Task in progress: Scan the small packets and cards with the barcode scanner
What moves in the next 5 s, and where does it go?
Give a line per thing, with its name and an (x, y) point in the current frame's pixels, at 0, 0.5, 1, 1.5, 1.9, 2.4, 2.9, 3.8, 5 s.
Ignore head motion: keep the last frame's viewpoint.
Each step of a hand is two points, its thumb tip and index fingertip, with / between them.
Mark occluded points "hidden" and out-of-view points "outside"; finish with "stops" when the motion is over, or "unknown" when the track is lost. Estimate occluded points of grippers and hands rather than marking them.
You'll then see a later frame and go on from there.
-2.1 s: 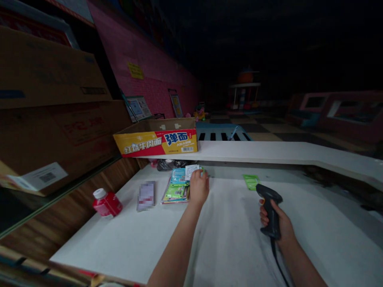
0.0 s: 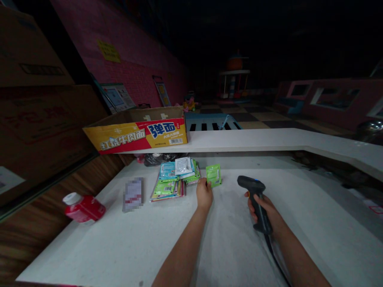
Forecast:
black barcode scanner: (256, 200) (252, 203) (255, 200) (256, 201) (256, 200) (256, 200) (256, 201) (247, 208) (253, 197)
green packet: (214, 175) (212, 174) (214, 176) (184, 164) (167, 169) (167, 171) (169, 170) (209, 176) (214, 183)
left hand: (208, 183)/(210, 185) (208, 183)/(209, 184) (209, 184)/(210, 185) (177, 174)/(179, 172) (159, 172)/(161, 171) (167, 172)/(157, 170) (165, 173)/(161, 177) (208, 181)/(206, 180) (209, 184)/(208, 182)
right hand: (252, 194)/(247, 195) (247, 200)/(245, 201) (253, 194)/(246, 196) (253, 196)/(248, 197) (253, 195)/(247, 196) (251, 195)/(246, 197) (250, 196)/(247, 197) (239, 204)/(239, 202) (249, 189)/(245, 190)

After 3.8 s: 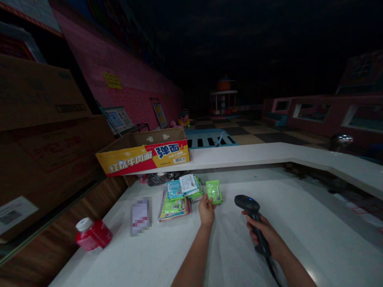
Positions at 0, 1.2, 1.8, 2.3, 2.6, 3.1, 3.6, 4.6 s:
black barcode scanner: (253, 219) (256, 208) (264, 207) (275, 206) (268, 206) (262, 211) stops
green packet: (214, 192) (219, 199) (231, 195) (244, 184) stops
white packet: (188, 183) (188, 183) (188, 183) (188, 183) (188, 183) (188, 183) (190, 180) (213, 200)
left hand: (213, 197)/(211, 196) (214, 200)/(214, 198) (233, 207)/(234, 198) (248, 195)/(248, 188) (243, 197)/(241, 190) (191, 185)/(184, 177) (194, 185)/(181, 173) (213, 200)/(210, 201)
right hand: (244, 216)/(245, 214) (252, 202)/(249, 202) (261, 201)/(256, 202) (272, 199)/(267, 199) (265, 200)/(261, 200) (257, 206)/(254, 206) stops

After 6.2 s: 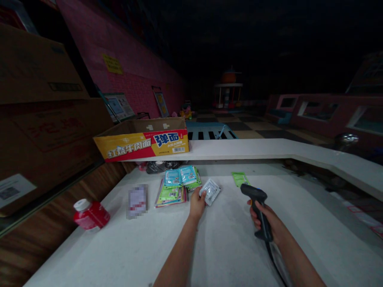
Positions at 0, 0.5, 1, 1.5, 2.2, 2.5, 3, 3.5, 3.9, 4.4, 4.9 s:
black barcode scanner: (258, 207) (265, 201) (262, 200) (263, 199) (264, 202) (265, 204) (265, 204) (264, 204) (251, 210) (242, 215) (254, 210)
white packet: (210, 191) (221, 185) (227, 178) stops
light blue packet: (173, 178) (173, 178) (173, 178) (173, 178) (173, 178) (173, 178) (171, 177) (198, 178) (207, 185) stops
left hand: (206, 189)/(205, 190) (222, 185)/(216, 186) (227, 189)/(229, 180) (242, 191)/(240, 183) (222, 183)/(221, 177) (182, 178)/(178, 171) (173, 181)/(165, 181) (195, 182)/(193, 183) (207, 190)/(204, 190) stops
right hand: (254, 201)/(249, 203) (263, 196)/(258, 197) (262, 193)/(256, 195) (263, 192)/(257, 195) (262, 197)/(257, 197) (262, 199)/(258, 199) (262, 201)/(258, 200) (261, 200)/(256, 200) (244, 205)/(244, 207) (233, 212)/(237, 216) (247, 203)/(245, 206)

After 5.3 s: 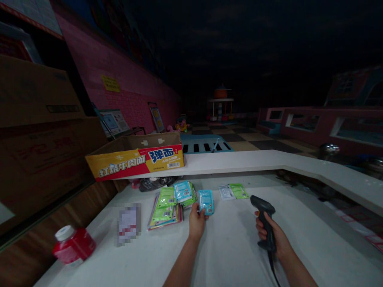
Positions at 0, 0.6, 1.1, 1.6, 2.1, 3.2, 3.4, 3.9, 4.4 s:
black barcode scanner: (264, 218) (267, 215) (266, 214) (266, 214) (266, 217) (269, 219) (268, 219) (268, 219) (253, 228)
light blue packet: (206, 202) (234, 189) (239, 189) (239, 188) (241, 191) stops
light blue packet: (183, 191) (183, 191) (183, 191) (183, 191) (183, 191) (183, 191) (185, 190) (203, 196) (202, 203)
left hand: (206, 207)/(203, 207) (235, 190)/(231, 191) (236, 193)/(235, 194) (245, 202)/(245, 193) (231, 200)/(232, 193) (184, 191)/(173, 189) (184, 189)/(175, 187) (201, 196)/(196, 194) (203, 206)/(200, 207)
right hand: (262, 212)/(257, 214) (265, 207)/(260, 210) (265, 205)/(259, 209) (264, 206)/(259, 209) (264, 210)/(259, 212) (265, 214)/(261, 214) (265, 213)/(260, 214) (265, 213)/(261, 214) (245, 223)/(246, 226)

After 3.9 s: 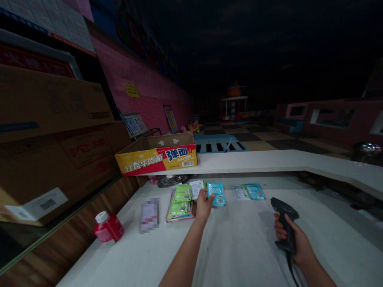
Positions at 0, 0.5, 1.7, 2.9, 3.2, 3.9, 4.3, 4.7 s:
black barcode scanner: (285, 222) (268, 229) (281, 221) (285, 218) (285, 218) (287, 223) stops
light blue packet: (216, 194) (215, 201) (217, 201) (240, 189) stops
left hand: (214, 194)/(209, 192) (216, 204)/(213, 204) (217, 204)/(213, 205) (240, 199)/(239, 191) (238, 199)/(237, 191) (196, 191)/(195, 186) (187, 195)/(177, 195) (181, 191)/(178, 190)
right hand: (282, 215)/(277, 216) (259, 223)/(261, 226) (276, 214)/(273, 217) (283, 211)/(277, 212) (283, 211)/(278, 212) (283, 218)/(280, 218) stops

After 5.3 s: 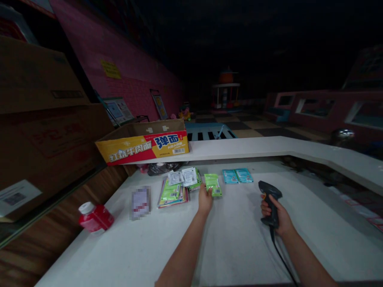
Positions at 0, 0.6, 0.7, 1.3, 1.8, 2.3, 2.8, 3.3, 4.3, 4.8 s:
black barcode scanner: (271, 201) (254, 212) (253, 214) (254, 215) (269, 203) (272, 201) (270, 199) (270, 199) (272, 203) (272, 204)
green packet: (212, 185) (213, 185) (213, 185) (213, 185) (215, 186) (229, 177) (242, 170) (243, 171) (243, 174) (243, 174)
left hand: (211, 187)/(210, 185) (210, 191)/(210, 187) (210, 191)/(210, 188) (210, 190)/(209, 187) (212, 190)/(211, 190) (228, 181)/(225, 181) (240, 172)/(240, 169) (243, 180)/(242, 175) (201, 178)/(203, 174) (180, 180)/(171, 182)
right hand: (267, 195)/(265, 196) (246, 210)/(246, 211) (245, 212)/(246, 213) (247, 212)/(247, 214) (266, 196)/(262, 198) (272, 195)/(267, 196) (269, 193)/(264, 195) (268, 192)/(264, 195) (268, 198)/(265, 197) (269, 201)/(265, 199)

